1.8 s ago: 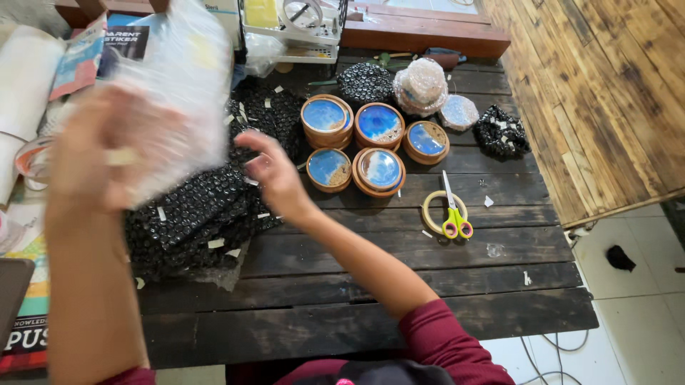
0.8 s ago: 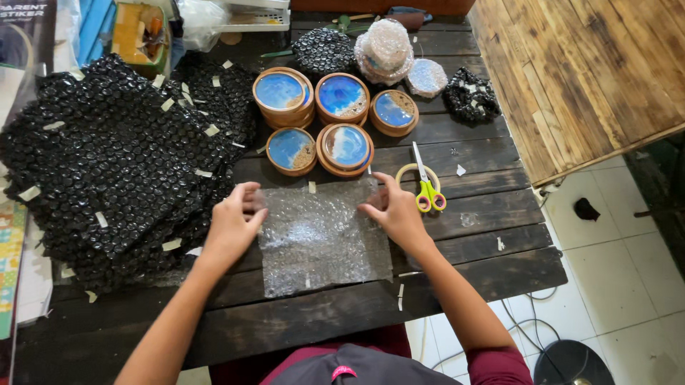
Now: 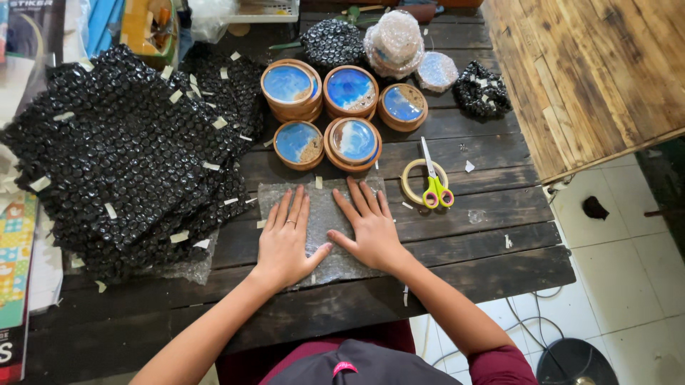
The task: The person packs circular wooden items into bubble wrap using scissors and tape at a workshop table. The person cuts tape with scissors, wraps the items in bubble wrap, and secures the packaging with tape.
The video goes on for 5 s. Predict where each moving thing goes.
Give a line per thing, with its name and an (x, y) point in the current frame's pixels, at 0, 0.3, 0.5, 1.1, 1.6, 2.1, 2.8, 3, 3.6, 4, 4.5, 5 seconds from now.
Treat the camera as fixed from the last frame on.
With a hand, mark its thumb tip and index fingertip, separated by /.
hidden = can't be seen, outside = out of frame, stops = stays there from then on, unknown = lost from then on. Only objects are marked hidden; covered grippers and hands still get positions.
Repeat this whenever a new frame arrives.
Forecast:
round wooden coaster with blue resin: (353, 140) (353, 140) (352, 139) (352, 144) (335, 214) (327, 216) stops
yellow-green handled scissors: (433, 180) (433, 180) (433, 180) (433, 180) (433, 180) (433, 180) (433, 180) (435, 178) (447, 182) (427, 190) (450, 199) (472, 198)
masking tape roll: (424, 181) (424, 181) (424, 181) (424, 181) (424, 181) (424, 181) (424, 181) (424, 181) (424, 181) (430, 180) (423, 184) (425, 199)
left hand: (331, 248)/(307, 197) (328, 246)/(306, 195) (328, 243)/(307, 191) (322, 240)/(313, 208) (325, 247)/(300, 191) (329, 254)/(307, 195) (329, 254)/(313, 199) (326, 234)/(312, 189) (392, 178)/(402, 166) (401, 182)/(412, 164) (410, 179)/(419, 163) (397, 185)/(400, 179)
right hand: (329, 234)/(334, 193) (358, 178)/(352, 173) (341, 159)/(357, 123) (333, 167)/(358, 113) (330, 240)/(342, 204) (329, 245)/(339, 212) (355, 213)/(356, 195) (429, 194)/(444, 179) (436, 196)/(449, 176) (407, 198)/(423, 187) (417, 208)/(434, 197) (434, 214)/(445, 201)

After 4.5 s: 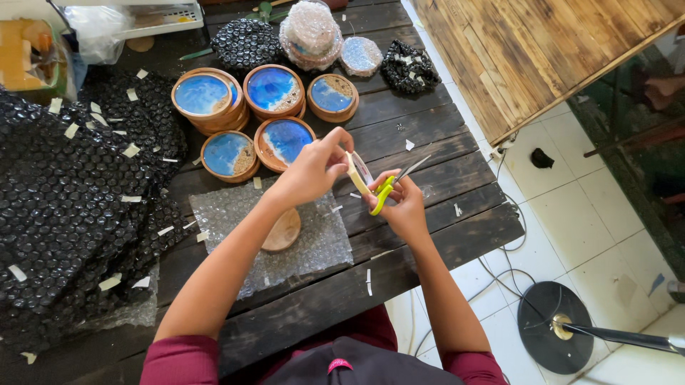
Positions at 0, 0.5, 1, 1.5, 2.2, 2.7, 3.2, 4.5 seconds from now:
yellow-green handled scissors: (391, 184) (410, 179) (407, 180) (352, 214) (350, 197) (350, 199) (349, 199) (393, 182)
masking tape roll: (361, 174) (366, 188) (361, 174) (363, 177) (364, 177) (366, 177) (367, 179) (357, 177)
small piece of masking tape: hidden hidden hidden hidden hidden hidden (342, 176) (291, 206)
left hand: (347, 172)/(351, 154) (336, 180)/(338, 173) (338, 170)/(327, 170) (337, 175)/(327, 173) (340, 177)/(329, 176) (339, 178)/(329, 177) (338, 177)/(328, 175) (287, 208)/(275, 203)
right hand: (362, 198)/(377, 184) (378, 201)/(387, 186) (380, 208)/(385, 192) (350, 228)/(335, 234) (345, 208)/(335, 216) (347, 209)/(338, 219) (346, 207)/(339, 218) (374, 189)/(387, 179)

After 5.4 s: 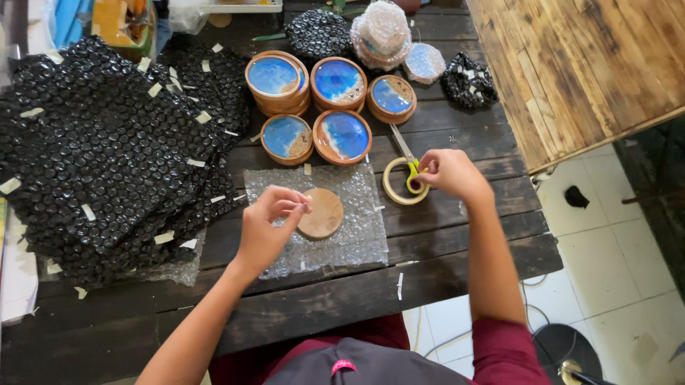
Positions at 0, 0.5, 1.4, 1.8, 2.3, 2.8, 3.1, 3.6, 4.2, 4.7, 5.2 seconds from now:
small piece of masking tape: (307, 202) (317, 209) (353, 177) (322, 208) (320, 224) (323, 237) (323, 228) (324, 230) (329, 211) stops
left hand: (304, 207)/(297, 203) (313, 219)/(318, 216) (321, 228)/(316, 217) (321, 230)/(316, 215) (325, 238)/(318, 196) (283, 285)/(275, 251) (262, 270)/(257, 262) (270, 272)/(264, 269) (303, 205)/(301, 205) (326, 205)/(326, 194) (325, 203)/(327, 195)
right hand: (421, 181)/(422, 172) (321, 214)/(321, 207) (357, 178)/(359, 176) (327, 208)/(326, 204) (323, 222)/(319, 220) (325, 232)/(323, 235) (324, 220)/(326, 226) (324, 224)/(330, 229) (332, 205)/(330, 209) stops

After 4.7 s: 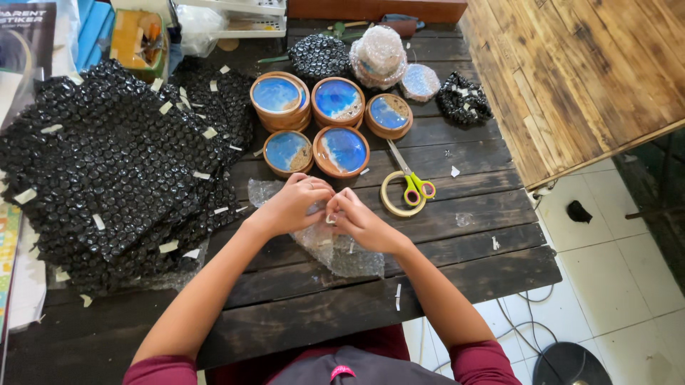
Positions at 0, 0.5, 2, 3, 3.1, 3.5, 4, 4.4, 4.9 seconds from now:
round wooden coaster with blue resin: (320, 224) (320, 224) (320, 224) (320, 224) (320, 224) (320, 224) (320, 224) (320, 224) (315, 237)
small piece of masking tape: (330, 220) (330, 220) hidden (335, 226) (339, 222) (332, 207) (328, 210) (327, 207) (326, 204)
left hand: (326, 216)/(325, 205) (325, 214)/(326, 206) (329, 215)/(333, 208) (325, 220)/(322, 206) (323, 222)/(322, 207) (324, 224)/(323, 207) (325, 224)/(324, 207) (325, 223)/(323, 207) (324, 231)/(319, 213)
right hand: (330, 218)/(330, 216) (331, 219)/(327, 219) (324, 239)/(330, 243) (340, 224)/(342, 225) (342, 222)/(343, 221) (335, 208)/(341, 205) (330, 210)/(339, 207) (332, 210)/(338, 205) (328, 218)/(329, 209)

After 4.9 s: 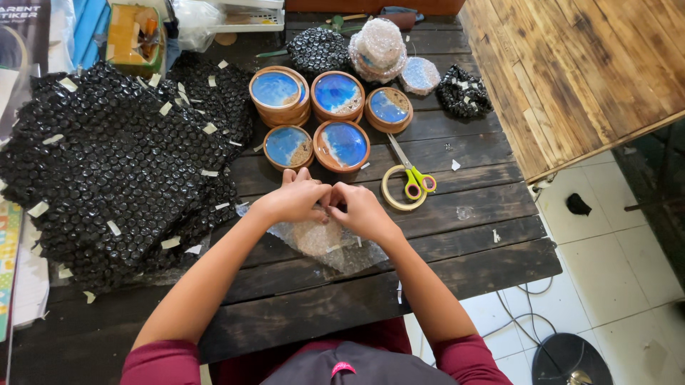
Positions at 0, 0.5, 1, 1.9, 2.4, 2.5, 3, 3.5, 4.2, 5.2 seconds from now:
clear bubble wrap sheet: (317, 234) (317, 215) (320, 215) (277, 223) (217, 244) (216, 244) (215, 245) (218, 247) (273, 227) (330, 217)
round wooden coaster with blue resin: (317, 231) (319, 215) (320, 214) (279, 225) (220, 246) (219, 246) (218, 247) (220, 248) (274, 229) (330, 219)
small piece of masking tape: (326, 198) (325, 195) (328, 201) (293, 216) (222, 233) (219, 233) (220, 234) (217, 236) (275, 215) hidden
left hand: (325, 225)/(320, 208) (328, 212)/(321, 183) (328, 216)/(325, 190) (294, 229)/(280, 203) (231, 242)/(217, 231) (227, 243)/(214, 231) (221, 243)/(210, 239) (220, 242)/(209, 240) (276, 220)/(269, 220) (316, 206)/(314, 199)
right hand: (328, 213)/(330, 204) (330, 200)/(333, 186) (333, 198)/(335, 195) (290, 208)/(290, 197) (222, 237)/(221, 230) (221, 237)/(219, 230) (229, 241)/(223, 230) (225, 240)/(218, 232) (280, 219)/(277, 215) (340, 207)/(341, 191)

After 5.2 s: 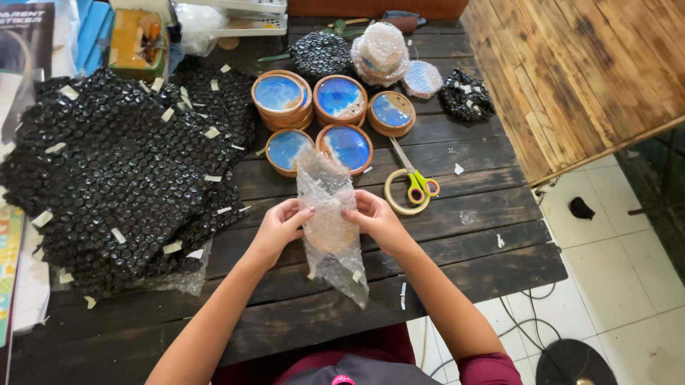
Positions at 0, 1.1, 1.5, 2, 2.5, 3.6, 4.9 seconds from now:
clear bubble wrap sheet: (330, 222) (323, 224) (322, 223) (315, 225) (319, 223) (322, 224) (311, 218)
left hand: (316, 211)/(314, 204) (340, 267)/(343, 237) (345, 280)/(343, 240) (339, 283)/(336, 233) (312, 263)/(314, 253) (317, 259)/(316, 257) (334, 261)/(319, 247)
right hand: (340, 212)/(340, 196) (380, 236)/(354, 235) (371, 250)/(356, 243) (350, 229)/(341, 233) (362, 234)/(353, 236) (362, 245)/(349, 238) (336, 221)/(338, 219)

